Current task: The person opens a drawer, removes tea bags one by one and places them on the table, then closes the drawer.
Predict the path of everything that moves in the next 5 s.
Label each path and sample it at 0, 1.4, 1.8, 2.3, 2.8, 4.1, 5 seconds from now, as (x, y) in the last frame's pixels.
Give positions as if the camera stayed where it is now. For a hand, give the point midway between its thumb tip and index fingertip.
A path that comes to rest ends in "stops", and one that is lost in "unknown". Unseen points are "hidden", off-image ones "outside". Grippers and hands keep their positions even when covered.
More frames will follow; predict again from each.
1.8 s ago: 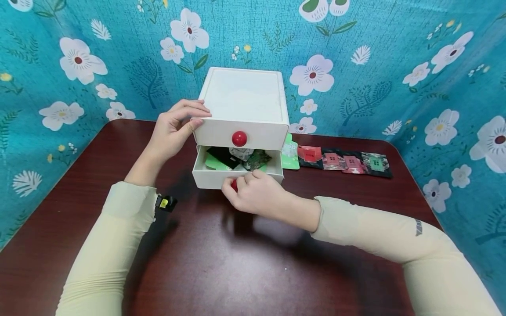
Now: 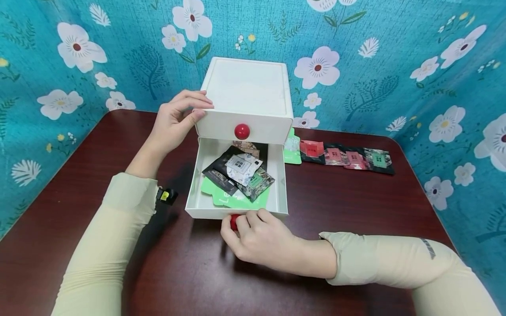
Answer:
bright green pouch: (232, 195) (232, 195) (232, 197) (241, 195) (241, 189) (233, 193) (223, 167)
right hand: (237, 220) (206, 185) (213, 186) (221, 185) (219, 178) (234, 186) (229, 153)

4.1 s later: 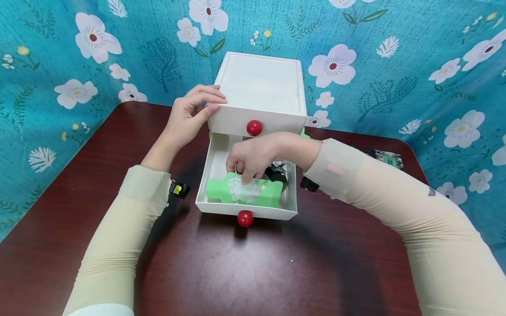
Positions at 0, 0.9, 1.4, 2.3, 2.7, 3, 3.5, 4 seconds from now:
bright green pouch: (245, 190) (238, 163) (246, 146) (331, 134) (329, 152) (318, 166) (308, 182) (305, 183)
right hand: (246, 183) (242, 149) (257, 132) (347, 126) (343, 145) (331, 158) (315, 169) (312, 173)

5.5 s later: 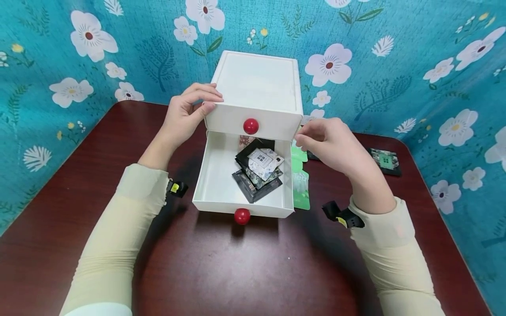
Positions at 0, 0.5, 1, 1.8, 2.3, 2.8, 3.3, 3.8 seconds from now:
white and black tea bag: (261, 160) (261, 160) (261, 166) (253, 186) (255, 191) (255, 192) (255, 192) (255, 184)
black tea bag with barcode: (254, 189) (254, 189) (254, 189) (237, 185) (247, 183) stops
pinkish brown patterned tea bag: (246, 140) (246, 140) (246, 140) (232, 172) stops
right hand: (298, 139) (257, 154) (252, 155) (251, 169) (250, 174) (252, 181) (255, 183) (257, 176)

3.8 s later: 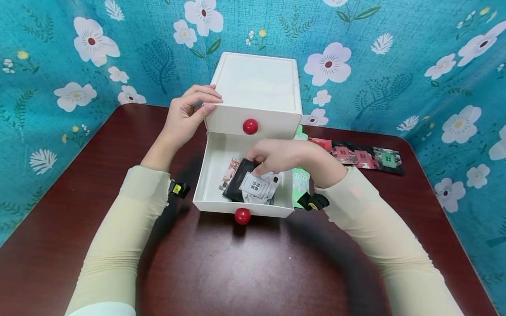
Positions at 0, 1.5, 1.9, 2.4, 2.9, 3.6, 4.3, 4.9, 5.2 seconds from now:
white and black tea bag: (254, 184) (302, 151) (329, 147) (339, 151) (327, 161) (325, 169) (317, 172) stops
right hand: (256, 176) (311, 140) (340, 138) (350, 145) (339, 155) (338, 163) (344, 163) (333, 142) (315, 140)

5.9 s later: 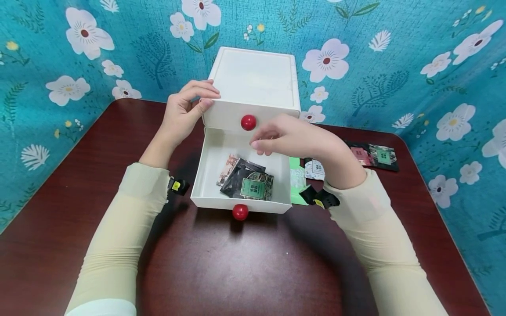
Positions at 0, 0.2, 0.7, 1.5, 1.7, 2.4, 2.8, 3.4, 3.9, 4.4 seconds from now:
dark tea bag with green label: (253, 187) (253, 187) (253, 187) (254, 188) (254, 189) (254, 189) (252, 184) (253, 175) (257, 167) (276, 156)
right hand: (258, 148) (246, 152) (238, 162) (247, 170) (248, 172) (254, 172) (254, 167) (258, 160) (267, 151) (292, 140)

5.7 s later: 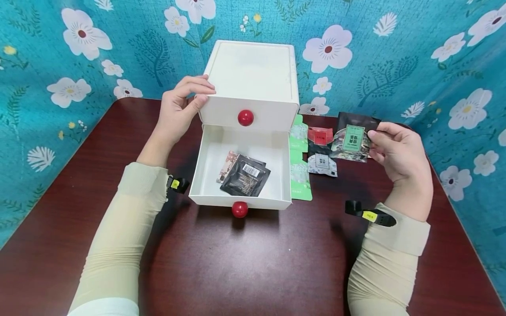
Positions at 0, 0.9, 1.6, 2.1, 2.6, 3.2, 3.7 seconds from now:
dark tea bag with green label: (353, 138) (356, 161) (350, 167) (349, 169) (349, 169) hidden hidden
right hand: (376, 130) (375, 152) (371, 157) (378, 155) (351, 135) (276, 135) (245, 160)

